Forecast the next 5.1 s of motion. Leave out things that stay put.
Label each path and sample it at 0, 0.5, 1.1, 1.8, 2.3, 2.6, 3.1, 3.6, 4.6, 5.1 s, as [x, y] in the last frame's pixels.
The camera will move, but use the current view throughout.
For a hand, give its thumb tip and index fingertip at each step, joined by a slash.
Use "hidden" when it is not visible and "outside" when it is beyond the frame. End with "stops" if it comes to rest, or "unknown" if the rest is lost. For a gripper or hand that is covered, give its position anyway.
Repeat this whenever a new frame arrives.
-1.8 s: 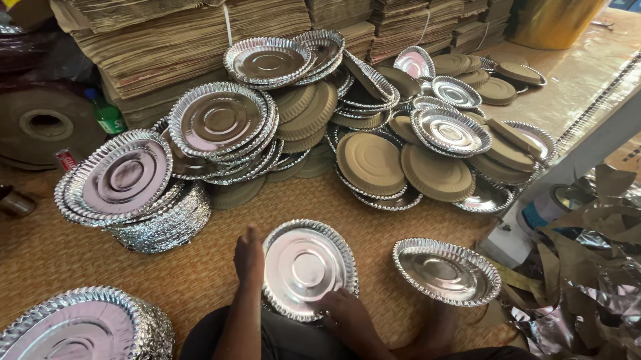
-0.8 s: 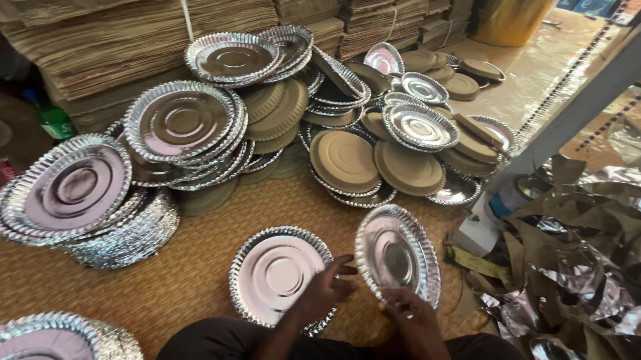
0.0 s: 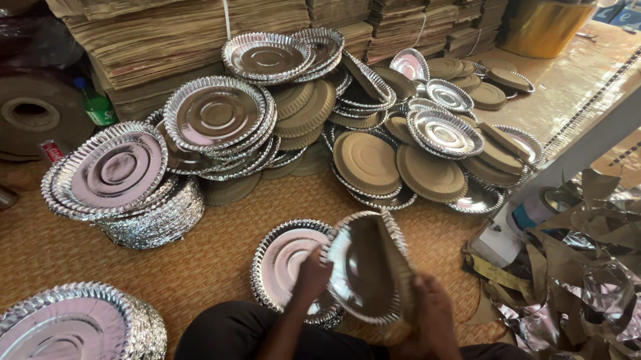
silver paper plate: [359, 268] [303, 265] hidden hidden hidden hidden hidden hidden hidden hidden
silver paper plate: [399, 265] [414, 252] [309, 259] [303, 275] stops
silver paper plate: hidden hidden hidden hidden hidden hidden [382, 228] [378, 271] [381, 274] [375, 269]
left hand: [332, 261]/[321, 243] [261, 253]/[256, 249] [249, 242]/[250, 251] [272, 264]/[260, 237] [282, 264]/[272, 248] [285, 276]/[271, 252] [301, 240]/[289, 217] [339, 258]/[327, 249] [332, 257]/[325, 250] [322, 251]/[313, 246]
right hand: [416, 278]/[408, 273] [465, 273]/[458, 267] [316, 302]/[311, 294] [360, 236]/[369, 216] [340, 185]/[355, 152] [346, 176]/[351, 154] [443, 243]/[447, 232] [427, 279]/[425, 268] [437, 274]/[417, 269] [436, 270]/[419, 264]

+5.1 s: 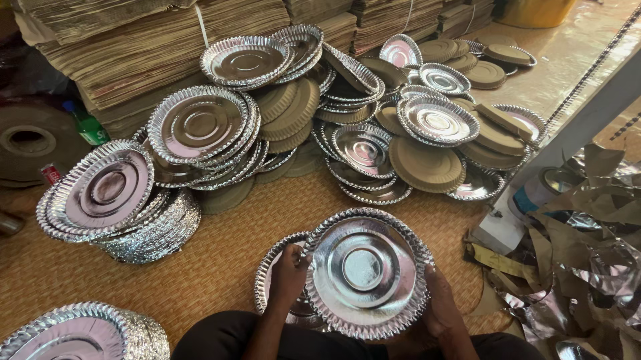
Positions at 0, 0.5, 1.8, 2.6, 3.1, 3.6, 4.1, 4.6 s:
silver paper plate: [366, 270] [285, 233] hidden hidden hidden hidden hidden hidden
silver paper plate: hidden [411, 244] [298, 280] [285, 270] [285, 270] [285, 270] hidden hidden
silver paper plate: hidden hidden hidden hidden hidden [319, 253] [298, 257] hidden
silver paper plate: [363, 150] [363, 150] [363, 150] [357, 148] [362, 195] [355, 234] [409, 203] [300, 269]
left hand: [311, 256]/[302, 251] [228, 228]/[216, 227] [264, 267]/[255, 248] [259, 261]/[245, 241] [299, 238]/[296, 224] [291, 247]/[283, 238] [252, 259]/[243, 252] [231, 241]/[228, 250]
right hand: [427, 266]/[411, 261] [452, 267]/[447, 266] [337, 286]/[344, 263] [353, 179]/[359, 161] [360, 235]/[368, 233] [372, 268]/[371, 263] [389, 259]/[397, 255] [300, 323]/[299, 318]

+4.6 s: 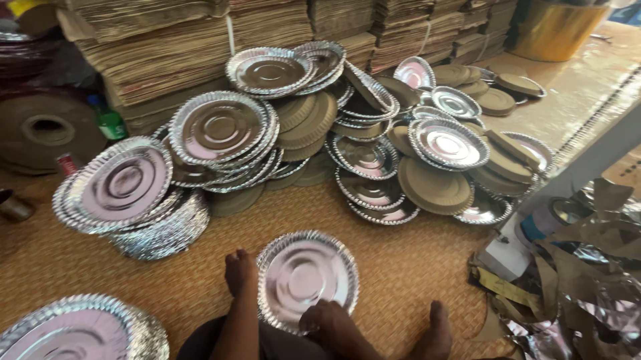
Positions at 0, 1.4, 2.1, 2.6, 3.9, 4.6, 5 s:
silver paper plate: hidden [353, 202] [312, 230] [301, 271] hidden hidden hidden
silver paper plate: [369, 188] [367, 198] [403, 220] [341, 227] [291, 276] stops
silver paper plate: [386, 213] [386, 213] [386, 213] [386, 213] [386, 213] [366, 216] [386, 269]
left hand: [239, 248]/[235, 257] [319, 246]/[317, 232] [270, 231]/[260, 223] [258, 263]/[252, 259] [280, 261]/[270, 236] [374, 226]/[362, 210] [350, 236]/[345, 235]
right hand: [305, 335]/[305, 330] [372, 237]/[378, 235] [432, 255]/[436, 248] [349, 278]/[350, 269] [373, 236]/[373, 204] [381, 246]/[377, 236] [368, 276]/[378, 246]

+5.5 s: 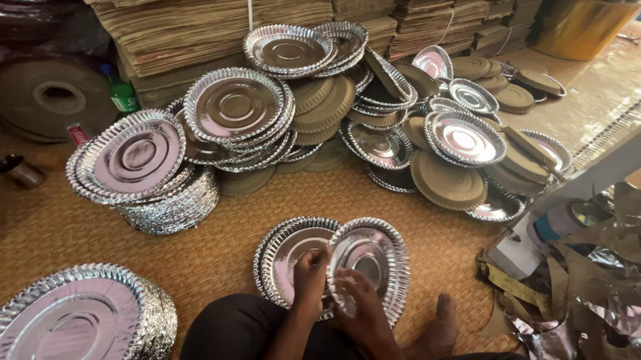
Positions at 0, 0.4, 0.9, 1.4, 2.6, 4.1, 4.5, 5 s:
silver paper plate: hidden [353, 284] [339, 254] [303, 262] hidden hidden hidden hidden
silver paper plate: [368, 270] [368, 275] [419, 254] [404, 222] [304, 258] stops
silver paper plate: [377, 143] [377, 143] [377, 143] [377, 143] [377, 143] [383, 271] [388, 268] [414, 265]
left hand: [328, 247]/[328, 252] [351, 259]/[346, 249] [302, 254]/[291, 234] [260, 248]/[252, 238] [296, 245]/[286, 220] [383, 277]/[373, 245] [381, 279]/[370, 248] [309, 246]/[299, 231]
right hand: [330, 309]/[335, 277] [362, 295]/[355, 280] [448, 274]/[439, 269] [401, 275]/[402, 264] [361, 183]/[377, 143] [380, 295]/[382, 279] [376, 299]/[370, 283] [446, 283]/[436, 282]

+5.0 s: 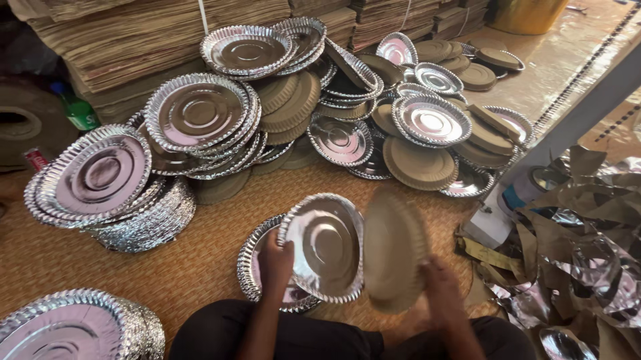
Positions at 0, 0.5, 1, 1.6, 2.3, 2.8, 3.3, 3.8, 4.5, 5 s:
silver paper plate: [322, 247] [289, 251] hidden hidden hidden hidden hidden hidden hidden hidden
silver paper plate: [394, 250] [427, 216] [288, 257] [280, 253] stops
silver paper plate: [420, 162] [420, 162] [420, 162] [420, 162] [411, 180] hidden hidden hidden [382, 202] [387, 209]
left hand: [288, 244]/[277, 230] [248, 248]/[237, 241] [213, 236]/[225, 248] [263, 234]/[243, 215] [299, 235]/[296, 217] [335, 245]/[334, 235] [321, 237]/[314, 242] [315, 237]/[305, 242] [310, 241]/[309, 227] [308, 257]/[314, 235]
right hand: [424, 264]/[415, 264] [432, 254]/[432, 251] [318, 294]/[309, 294] [434, 198]/[428, 201] [410, 200]/[408, 202] [347, 274]/[348, 257] [419, 250]/[432, 236] [429, 264]/[409, 254] [430, 257]/[410, 250] [438, 258]/[420, 249]

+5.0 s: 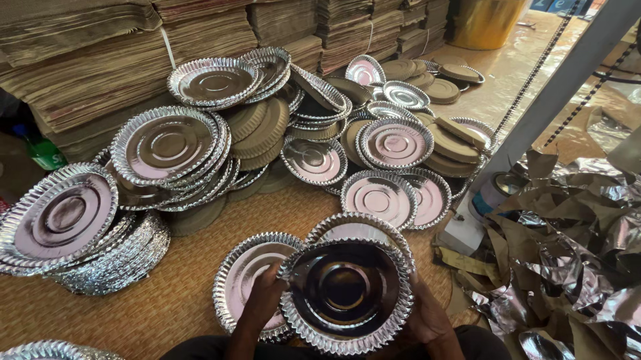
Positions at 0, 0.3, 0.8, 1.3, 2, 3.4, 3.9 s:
silver paper plate: [345, 293] [338, 292] [258, 253] [251, 311] hidden hidden hidden
silver paper plate: [359, 230] [371, 236] [409, 239] [307, 264] [268, 280] stops
silver paper plate: hidden hidden hidden hidden hidden [383, 247] [349, 220]
silver paper plate: [378, 200] [378, 200] [378, 200] [378, 200] [378, 200] [403, 250] [433, 247]
left hand: [285, 285]/[291, 261] [278, 277]/[283, 256] [217, 269]/[209, 260] [243, 249]/[249, 245] [228, 286]/[209, 276] [404, 300]/[385, 298] [343, 259]/[346, 251]
right hand: [415, 274]/[397, 266] [416, 270]/[402, 266] [444, 262]/[437, 258] [358, 265]/[355, 260] [406, 243]/[406, 242] [413, 280]/[422, 252] [474, 283]/[477, 276]

